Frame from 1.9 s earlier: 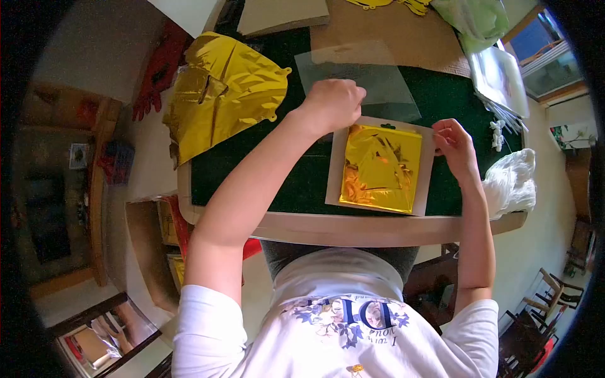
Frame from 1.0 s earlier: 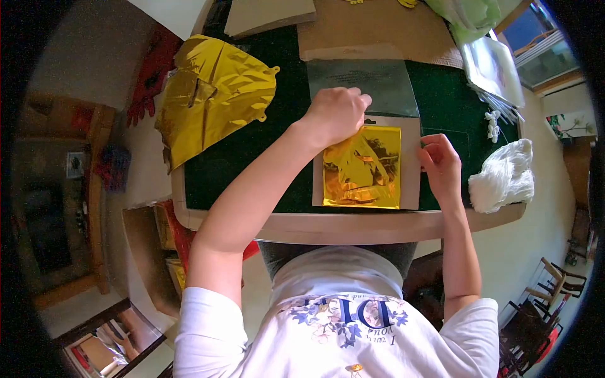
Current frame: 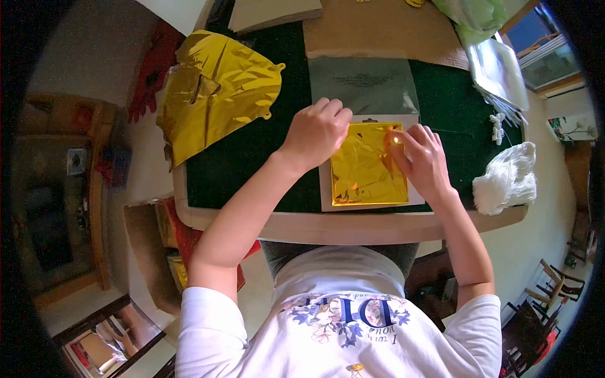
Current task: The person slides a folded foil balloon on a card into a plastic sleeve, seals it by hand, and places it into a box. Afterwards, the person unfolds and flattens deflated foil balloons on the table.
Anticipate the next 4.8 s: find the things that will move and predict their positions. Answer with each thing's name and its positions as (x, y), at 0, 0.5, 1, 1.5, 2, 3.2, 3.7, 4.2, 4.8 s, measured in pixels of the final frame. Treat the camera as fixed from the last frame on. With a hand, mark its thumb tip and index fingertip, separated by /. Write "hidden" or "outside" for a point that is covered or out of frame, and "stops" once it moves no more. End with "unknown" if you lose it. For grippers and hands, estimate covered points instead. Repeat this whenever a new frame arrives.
folded gold foil balloon: (369, 164) (368, 166) (360, 170) (377, 155) (370, 157) (369, 164) stops
left hand: (344, 125)/(341, 123) (344, 131)/(340, 130) (343, 128)/(340, 127) (334, 130)/(333, 124) (305, 118)/(297, 101) (385, 137)/(396, 117) (383, 137)/(396, 115) (385, 137)/(399, 120) (386, 139)/(394, 124)
right hand: (397, 148)/(396, 136) (413, 130)/(412, 122) (383, 184)/(378, 161) (429, 136)/(423, 123) (414, 114)/(410, 109) (409, 130)/(405, 119) (405, 127)/(404, 120) stops

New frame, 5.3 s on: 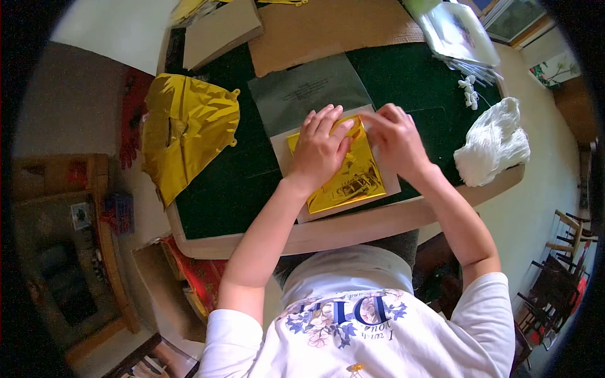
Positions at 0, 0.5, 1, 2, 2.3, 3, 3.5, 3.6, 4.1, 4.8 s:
folded gold foil balloon: (342, 166) (337, 162) (337, 162) (337, 162) (337, 162) (327, 148) (322, 144) (323, 143) (320, 144) (311, 153)
brown backing card: (335, 163) (335, 163) (335, 163) (335, 163) (335, 163) (320, 155) (318, 151) (318, 150) (313, 149) (306, 155)
clear plastic sleeve: (308, 92) (305, 89) (301, 93) (313, 137) (319, 163) (315, 159) (312, 156) (312, 155) (309, 157) (304, 160)
left hand: (346, 137)/(351, 122) (324, 120)/(322, 101) (252, 136)/(242, 124) (272, 178)/(274, 178) (277, 197)/(279, 196) (337, 239)/(337, 223) (352, 238)/(347, 213) (352, 239)/(347, 213) (353, 237)/(349, 212) (355, 232)/(352, 207)
right hand: (374, 130)/(364, 116) (366, 100)/(371, 95) (365, 107)/(366, 104) (379, 154)/(382, 151) (384, 174)/(386, 169) (359, 191)/(357, 170) (335, 192)/(326, 179) (332, 190)/(322, 177) (357, 179)/(356, 167) (371, 180)/(374, 167)

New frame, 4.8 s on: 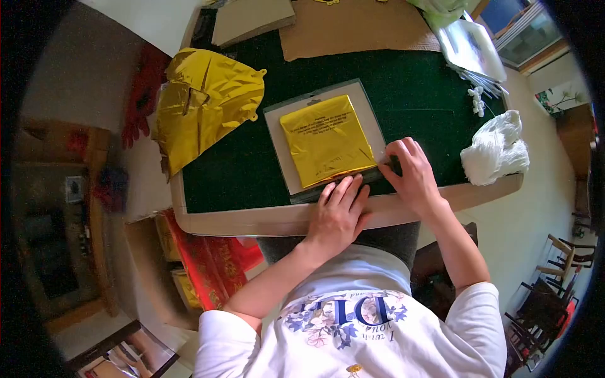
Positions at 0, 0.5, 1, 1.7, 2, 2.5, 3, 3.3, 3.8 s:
left hand: (367, 215)/(367, 189) (361, 174)/(368, 143) (359, 172)/(366, 142) (358, 171)/(367, 142) (361, 171)/(366, 140) (359, 167)/(366, 139) (359, 166)/(366, 139) (354, 163)/(364, 139) (353, 162)/(364, 139)
right hand: (386, 166)/(390, 153) (395, 185)/(386, 161) (399, 177)/(384, 152) (400, 170)/(381, 151) (395, 182)/(378, 161) (389, 176)/(382, 148) (383, 183)/(373, 163) (391, 177)/(382, 150) (389, 176)/(379, 148)

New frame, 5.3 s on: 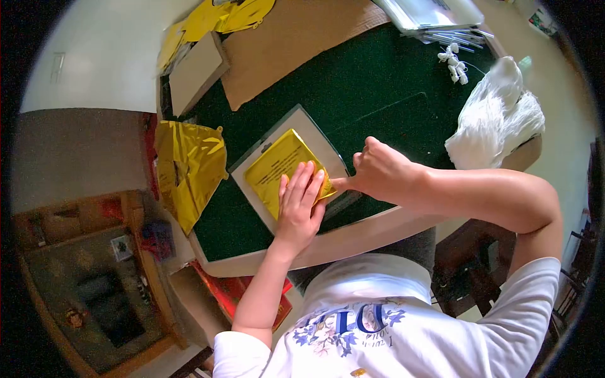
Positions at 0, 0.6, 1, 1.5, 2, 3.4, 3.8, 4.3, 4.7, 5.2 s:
right hand: (363, 184)/(332, 184) (365, 184)/(340, 187) (366, 183)/(340, 186) (364, 180)/(342, 184) (369, 179)/(340, 181) (339, 196)/(332, 189) (353, 198)/(347, 190) (343, 192)/(340, 187) (343, 188)/(340, 183) (344, 198)/(342, 194)

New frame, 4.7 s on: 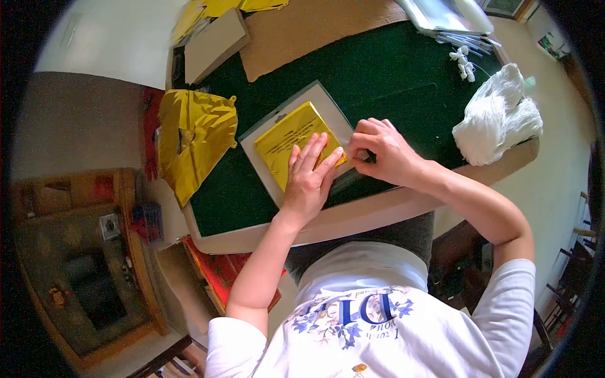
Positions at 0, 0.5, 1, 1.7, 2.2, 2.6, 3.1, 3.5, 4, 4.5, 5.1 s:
folded gold foil balloon: (299, 145) (297, 145) (297, 145) (296, 148) (286, 151) (296, 148) stops
brown backing card: (300, 142) (298, 142) (298, 142) (296, 147) (286, 150) (294, 147) stops
clear plastic sleeve: (302, 145) (300, 145) (299, 145) (297, 149) (287, 152) (296, 149) stops
thin white plastic straw: hidden hidden hidden hidden hidden hidden hidden hidden hidden (379, 92) (364, 175)
right hand: (356, 161)/(355, 154) (356, 171)/(355, 166) (366, 178)/(352, 164) (338, 141)/(319, 123) (297, 139)/(278, 128) (262, 148)/(252, 146) (425, 30)/(424, 28) (243, 169)/(252, 174) (440, 23)/(438, 22) (376, 78)/(372, 68) (384, 206)/(378, 200)

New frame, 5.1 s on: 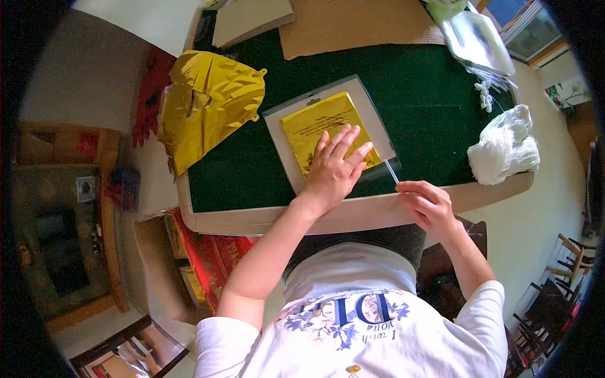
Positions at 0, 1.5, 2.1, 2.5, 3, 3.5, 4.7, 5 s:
thin white plastic straw: (392, 173) (371, 137) (369, 134) (371, 142) (368, 147) (371, 142) (371, 133) (370, 130)
right hand: (406, 206)/(403, 199) (388, 157)/(392, 146) (378, 129)/(387, 120) (399, 166)/(407, 163) (373, 205)/(367, 188) (373, 206)/(368, 189) (399, 172)/(386, 153) (386, 158)/(383, 144)

